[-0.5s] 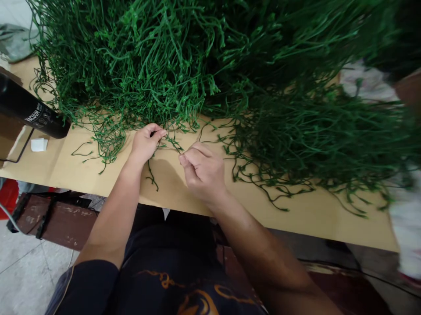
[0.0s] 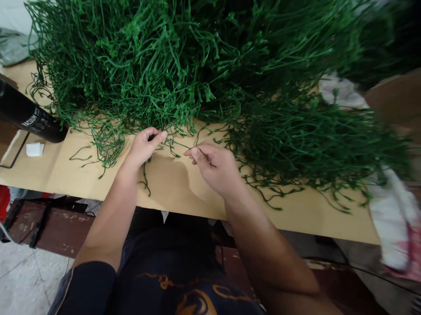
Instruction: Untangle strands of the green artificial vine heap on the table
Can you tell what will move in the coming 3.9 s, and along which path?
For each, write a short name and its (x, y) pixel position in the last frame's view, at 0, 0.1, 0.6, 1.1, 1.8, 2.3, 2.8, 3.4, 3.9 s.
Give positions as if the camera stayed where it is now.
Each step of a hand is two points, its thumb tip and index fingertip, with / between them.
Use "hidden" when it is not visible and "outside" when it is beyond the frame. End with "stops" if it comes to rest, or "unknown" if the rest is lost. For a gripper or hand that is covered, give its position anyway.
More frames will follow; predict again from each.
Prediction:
small green vine bunch: (155, 149) (156, 150) (154, 151) (154, 157) (161, 157) (159, 160) (154, 157) (162, 155) (155, 155)
left hand: (166, 132)/(161, 141) (167, 133)/(162, 142) (165, 132)/(161, 141) (161, 130)/(161, 142) (170, 135)/(168, 144) (170, 141)/(168, 148) (161, 130)/(160, 137) (166, 130)/(164, 137) (168, 131)/(163, 139)
right hand: (192, 149)/(188, 162) (191, 150)/(189, 161) (185, 139)/(177, 151) (286, 124)/(281, 128) (187, 141)/(189, 156) (179, 173)/(193, 185) unknown

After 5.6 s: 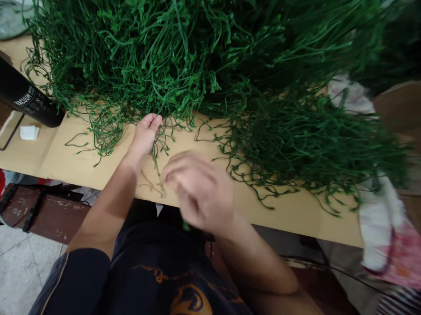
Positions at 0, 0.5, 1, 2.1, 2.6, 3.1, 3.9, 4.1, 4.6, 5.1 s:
small green vine bunch: (158, 146) (161, 148) (161, 150) (161, 150) (164, 150) (168, 151) (162, 147) (164, 149) (163, 150) (160, 154)
left hand: (162, 113)/(159, 126) (169, 122)/(165, 131) (172, 123)/(168, 133) (173, 126)/(170, 135) (168, 122)/(166, 131) (171, 121)/(168, 130) (172, 120)/(168, 130) (174, 121)/(168, 131) (168, 119)/(165, 129) (166, 122)/(166, 132)
right hand: (173, 176)/(172, 189) (189, 132)/(190, 134) (172, 141)/(173, 136) (174, 149)/(173, 158) (179, 201)/(180, 215) (236, 131)/(253, 108) (169, 146)/(173, 153) (178, 141)/(173, 149) (153, 187)/(153, 193) (329, 130)/outside

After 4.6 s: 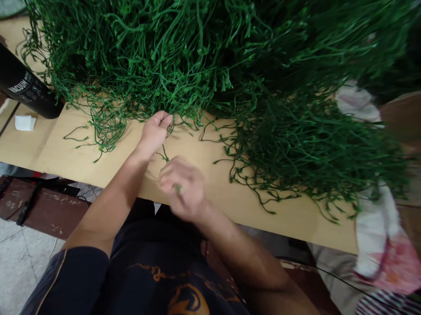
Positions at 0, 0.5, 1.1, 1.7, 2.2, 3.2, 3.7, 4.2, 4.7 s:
small green vine bunch: (165, 147) (162, 152) (164, 150) (156, 158) (118, 190) (94, 153) hidden hidden hidden
tangled green vine clump: (107, 126) (107, 126) (107, 126) (107, 126) (107, 126) (99, 125) (162, 128) (178, 139) (192, 137)
left hand: (172, 115)/(169, 125) (171, 118)/(170, 129) (174, 119)/(170, 127) (167, 123)/(160, 134) (129, 178)/(124, 183) (81, 132)/(87, 137) (169, 135)/(159, 123) (108, 104)/(106, 100) (159, 142)/(160, 131)
right hand: (157, 188)/(156, 193) (340, 134)/outside (167, 141)/(168, 142) (266, 146)/(250, 159) (297, 148)/(301, 136) (227, 182)/(222, 177) (148, 158)/(164, 121) (196, 132)/(191, 142) (206, 135)/(218, 136)

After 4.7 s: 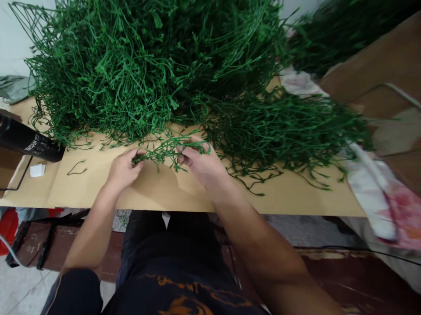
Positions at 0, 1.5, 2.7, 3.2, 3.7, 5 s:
tangled green vine clump: (168, 151) (123, 146) (143, 163) (151, 167) (158, 178) (194, 168)
left hand: (145, 160)/(145, 151) (82, 134)/(89, 145) (125, 152)/(133, 167) (137, 131)/(138, 143) (116, 102)/(123, 122) (238, 117)/(247, 101)
right hand: (174, 147)/(184, 146) (156, 154)/(155, 158) (149, 162)/(152, 159) (155, 159)/(166, 173) (167, 174)/(180, 192) (220, 150)/(205, 163)

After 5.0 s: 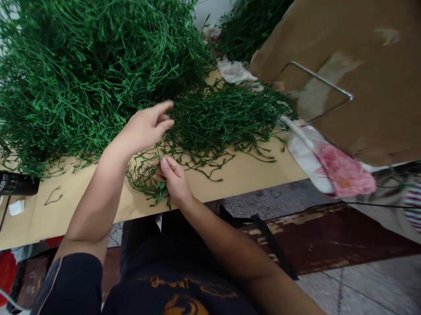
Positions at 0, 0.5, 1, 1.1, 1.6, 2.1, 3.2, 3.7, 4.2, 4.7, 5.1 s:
tangled green vine clump: (147, 178) (147, 180) (148, 178) (149, 177) (147, 173) (132, 185) (133, 178) (130, 175) (130, 174) (125, 177) (119, 187)
left hand: (172, 126)/(176, 111) (149, 155)/(149, 162) (147, 145)/(146, 148) (142, 143)/(138, 140) (158, 172)/(150, 154) (127, 166)/(128, 165) (127, 154)/(126, 161) (115, 154)/(116, 161) (117, 153)/(118, 159) (111, 153)/(112, 158) (109, 151)/(109, 158)
right hand: (161, 158)/(161, 170) (158, 160)/(164, 176) (163, 158)/(169, 174) (167, 155)/(167, 170) (151, 169)/(141, 160) (143, 161)/(143, 148) (135, 163)/(144, 171) (154, 163)/(162, 180) unknown

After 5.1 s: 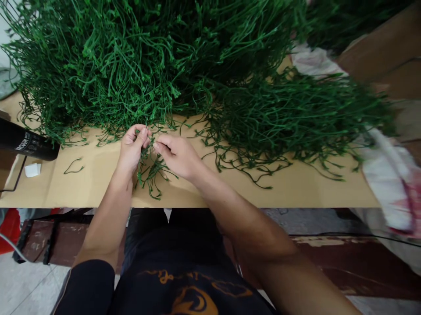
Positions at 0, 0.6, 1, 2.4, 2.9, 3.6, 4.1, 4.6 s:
tangled green vine clump: (151, 168) (145, 163) (145, 169) (158, 154) (147, 148) (143, 156) (145, 152) (147, 152)
left hand: (148, 124)/(143, 133) (134, 121)/(136, 135) (139, 129)/(141, 138) (158, 131)/(154, 144) (132, 132)/(132, 145) (135, 135)/(137, 147) stops
right hand: (152, 147)/(161, 156) (279, 85)/(300, 63) (142, 152)/(141, 138) (169, 144)/(177, 158) (287, 95)/(276, 106) (141, 144)/(154, 152) (154, 153)/(162, 169) unknown

